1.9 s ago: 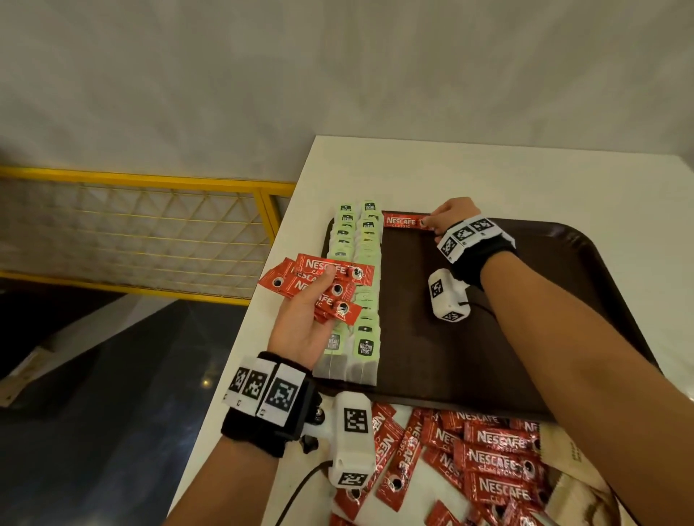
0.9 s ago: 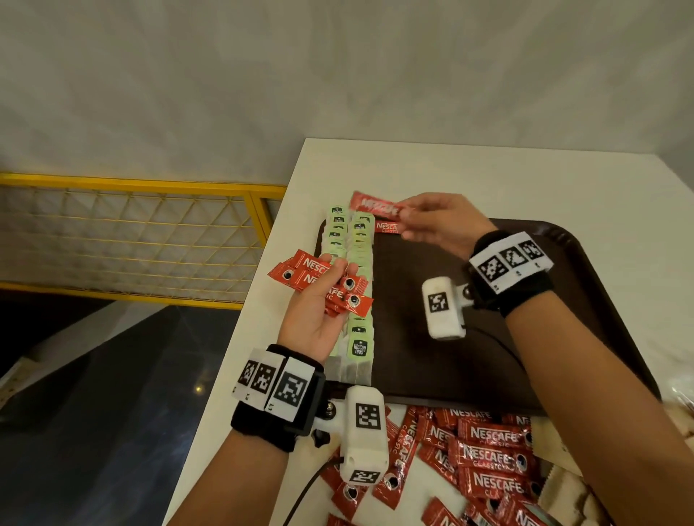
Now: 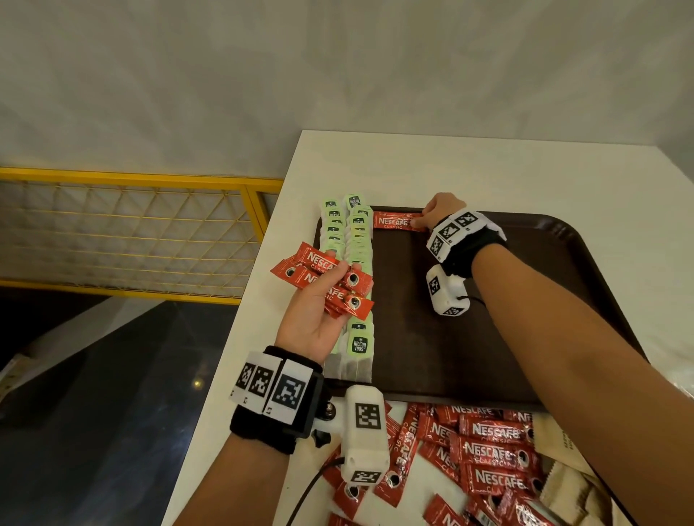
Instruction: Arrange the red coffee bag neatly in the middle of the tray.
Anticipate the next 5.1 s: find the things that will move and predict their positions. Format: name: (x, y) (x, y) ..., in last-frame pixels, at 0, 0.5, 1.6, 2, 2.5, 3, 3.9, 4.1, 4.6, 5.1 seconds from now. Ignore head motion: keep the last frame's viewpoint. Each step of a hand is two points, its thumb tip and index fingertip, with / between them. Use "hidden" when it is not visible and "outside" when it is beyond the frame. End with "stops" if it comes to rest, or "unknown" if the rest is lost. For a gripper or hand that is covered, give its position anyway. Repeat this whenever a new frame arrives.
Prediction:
bunch of red Nescafe sachets: (322, 281) (333, 273) (314, 279) (325, 279) (337, 266) (327, 285) (323, 275) (332, 268) hidden hidden
red Nescafe sachet: hidden (341, 254) (400, 228) (399, 231) (398, 231) (397, 231) hidden hidden hidden hidden
red Nescafe sachet: hidden hidden hidden hidden (359, 273) (414, 222) (399, 232) hidden hidden hidden
red Nescafe sachet: hidden hidden hidden hidden hidden hidden hidden (335, 264) (379, 232) (383, 238)
left hand: (347, 264)/(343, 252) (354, 250)/(354, 242) (311, 236)/(332, 254) (318, 235)/(339, 256) (323, 230)/(360, 229) (327, 255)/(340, 252) (315, 246)/(336, 241) (322, 237)/(343, 229) (359, 251)/(362, 243) (365, 260)/(366, 255)
right hand: (409, 222)/(422, 222) (372, 228)/(373, 227) (420, 230)/(426, 225) (417, 229)/(429, 223) (347, 268)/(350, 260) (419, 220)/(409, 217) (393, 217)/(397, 213) (343, 241)/(350, 242) (377, 251)/(372, 232) (386, 219)/(400, 169)

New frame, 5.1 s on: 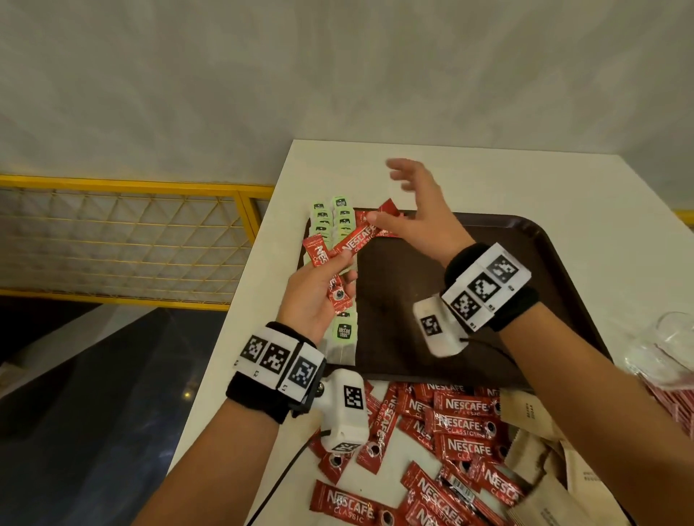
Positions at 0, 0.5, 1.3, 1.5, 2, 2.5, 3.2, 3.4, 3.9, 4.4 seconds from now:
red Nescafe sachet: (364, 231) (393, 232) (383, 234) (385, 234) (385, 234) hidden hidden hidden hidden hidden
red Nescafe sachet: (327, 273) (323, 273) (339, 269) (350, 253) (366, 218) (385, 235) (378, 233) (382, 241) (381, 241) (379, 233)
left hand: (349, 251)/(350, 248) (329, 244)/(333, 244) (334, 250)/(339, 241) (335, 245)/(337, 240) (328, 228)/(333, 227) (292, 265)/(291, 251) (295, 285)/(307, 257) (299, 264)/(300, 245) (303, 209)/(306, 207) (313, 210)/(317, 206)
right hand: (367, 213)/(379, 170) (394, 230)/(394, 227) (383, 224)/(390, 219) (357, 217)/(366, 226) (374, 223)/(370, 221) (390, 238)/(393, 232) (380, 231)/(384, 225) (384, 225)/(387, 221) (389, 249)/(402, 229) (390, 241)/(404, 226)

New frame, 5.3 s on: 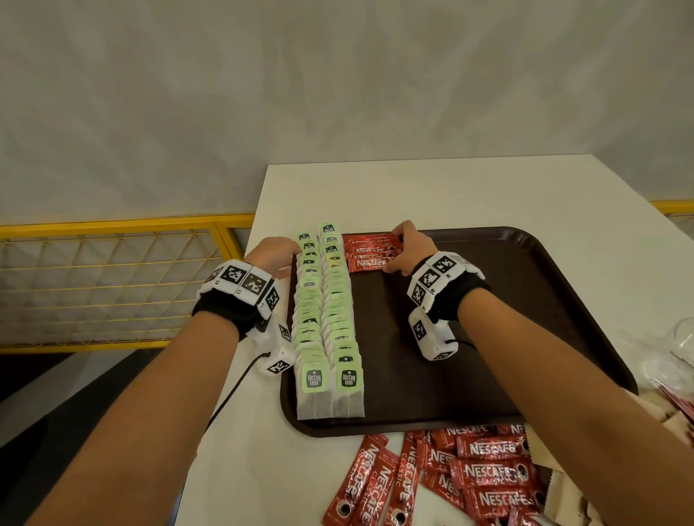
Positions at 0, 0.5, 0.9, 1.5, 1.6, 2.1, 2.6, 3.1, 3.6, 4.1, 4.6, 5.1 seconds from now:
bunch of red Nescafe sachets: hidden hidden hidden hidden hidden hidden outside outside outside (390, 521) (407, 484) (386, 461)
left hand: (300, 253)/(298, 249) (283, 251)/(287, 249) (297, 260)/(307, 265) (291, 314)/(304, 310) (290, 311)/(315, 306) (376, 479)/(353, 391) outside/(369, 458) outside/(389, 453) outside/(368, 485) outside/(378, 510) (432, 504)/(440, 490) (338, 400)/(407, 390)
right hand: (384, 271)/(394, 237) (370, 241)/(387, 225) (330, 268)/(336, 270) (326, 318)/(349, 304) (317, 321)/(345, 302) (428, 484)/(408, 413) outside outside outside/(442, 508) (436, 505)/(433, 488) (379, 449)/(376, 430) (357, 438)/(340, 439)

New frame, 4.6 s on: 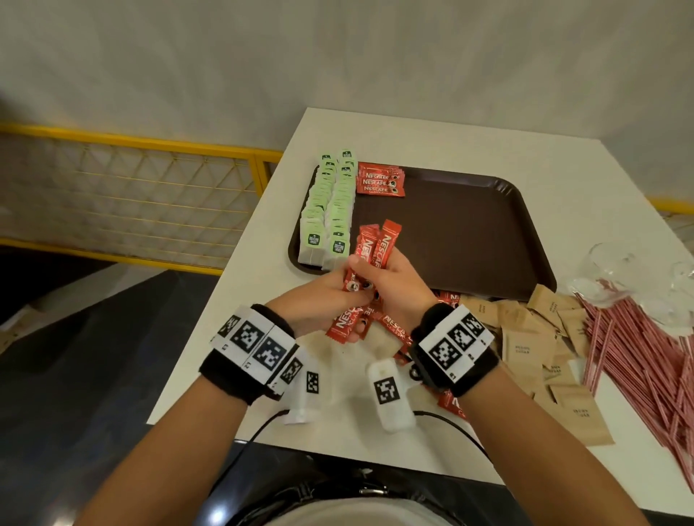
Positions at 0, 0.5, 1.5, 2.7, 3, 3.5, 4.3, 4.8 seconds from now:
bunch of red Nescafe sachets: (364, 277) (354, 257) (319, 226) (284, 198) (289, 201) (291, 208) (313, 211) (313, 210)
red Nescafe sachet: hidden hidden hidden (339, 205) (376, 172) (381, 185) (382, 185) (379, 178)
red Nescafe sachet: hidden hidden hidden hidden hidden hidden (319, 188) (350, 185)
left hand: (378, 290)/(385, 280) (329, 205)/(377, 228) (318, 205)/(329, 198) (311, 195)/(303, 188) (307, 190)/(303, 188) (310, 195)/(307, 194) (331, 197)/(336, 196) (331, 197)/(336, 198)
right hand: (350, 254)/(351, 242) (337, 237)/(326, 232) (334, 241)/(338, 223) (372, 201)/(367, 199) (403, 183)/(401, 178) (404, 193)/(405, 190) (390, 178)/(406, 165) (347, 179)/(338, 178)

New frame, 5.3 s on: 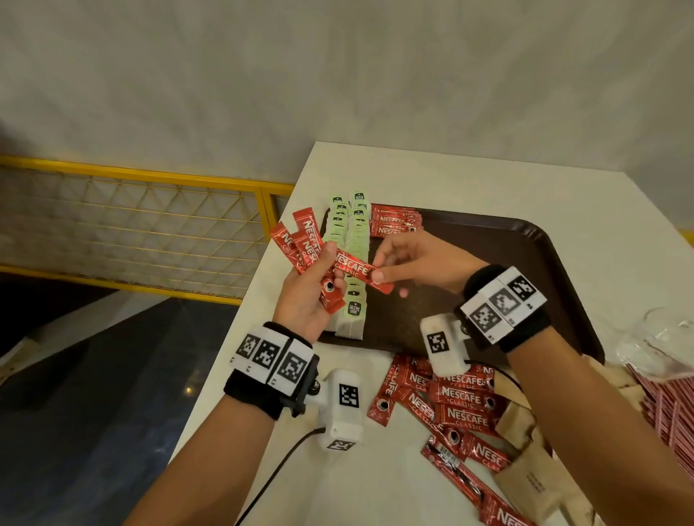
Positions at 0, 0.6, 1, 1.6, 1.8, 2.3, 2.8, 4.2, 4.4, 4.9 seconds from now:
bunch of red Nescafe sachets: (309, 257) (310, 263) (318, 270) (325, 262) (318, 269) (319, 272) (325, 271) (301, 273) stops
red Nescafe sachet: (358, 268) (403, 238) (396, 239) (396, 238) (396, 237) (396, 237) (396, 237) (396, 237) (396, 237) hidden
red Nescafe sachet: hidden hidden hidden (329, 244) (338, 268) (327, 268) (342, 255) (400, 252) (398, 250) (391, 249)
left hand: (335, 246)/(338, 246) (330, 249)/(339, 248) (331, 253)/(342, 255) (334, 245)/(351, 236) (322, 242)/(337, 233) (322, 242)/(345, 240) (312, 249)/(339, 246) (323, 257)/(329, 245) (328, 258)/(335, 249) (327, 260)/(335, 251)
right hand: (373, 277)/(374, 268) (424, 247)/(420, 241) (411, 240)/(423, 231) (351, 272)/(352, 274) (359, 289)/(359, 291) (352, 280)/(352, 281) (363, 271)/(366, 272) (414, 253)/(417, 251) (410, 250)/(417, 246) (403, 246)/(415, 238)

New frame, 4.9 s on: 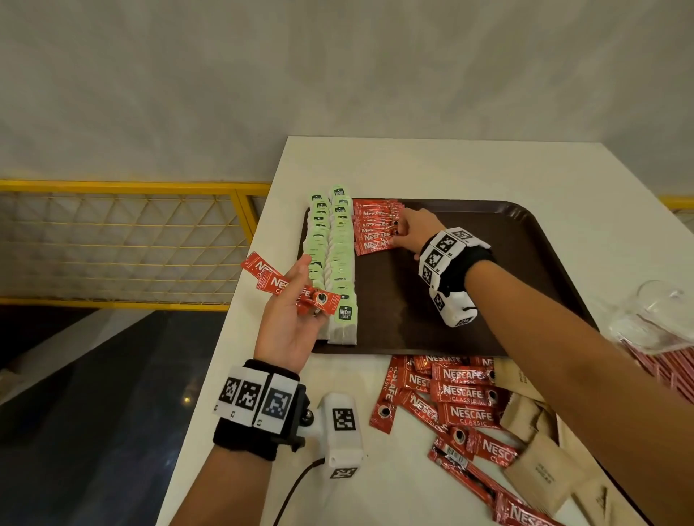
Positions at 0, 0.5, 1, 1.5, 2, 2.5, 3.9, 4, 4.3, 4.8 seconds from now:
bunch of red Nescafe sachets: (291, 284) (296, 284) (283, 286) (282, 285) (292, 287) (305, 270) hidden hidden hidden hidden
red Nescafe sachet: (298, 292) (305, 291) (290, 293) (289, 293) (301, 292) (314, 280) (387, 243) (387, 243) (387, 243) hidden
red Nescafe sachet: hidden hidden hidden hidden hidden hidden (321, 262) (325, 257) (355, 256) (395, 245)
left hand: (311, 267)/(319, 256) (315, 265)/(321, 255) (301, 268)/(307, 256) (303, 266)/(308, 253) (296, 260)/(315, 257) (298, 243)/(331, 237) (325, 239)/(347, 227) (327, 235)/(345, 219) (311, 232)/(335, 215) (404, 241)/(391, 232)
right hand: (389, 240)/(401, 231) (368, 253)/(371, 238) (373, 248)/(377, 235) (375, 243)/(379, 224) (369, 239)/(380, 214) (325, 283)/(322, 274) (372, 222)/(375, 229) (355, 251)/(357, 259) (379, 270)/(377, 276) (401, 254)/(411, 248)

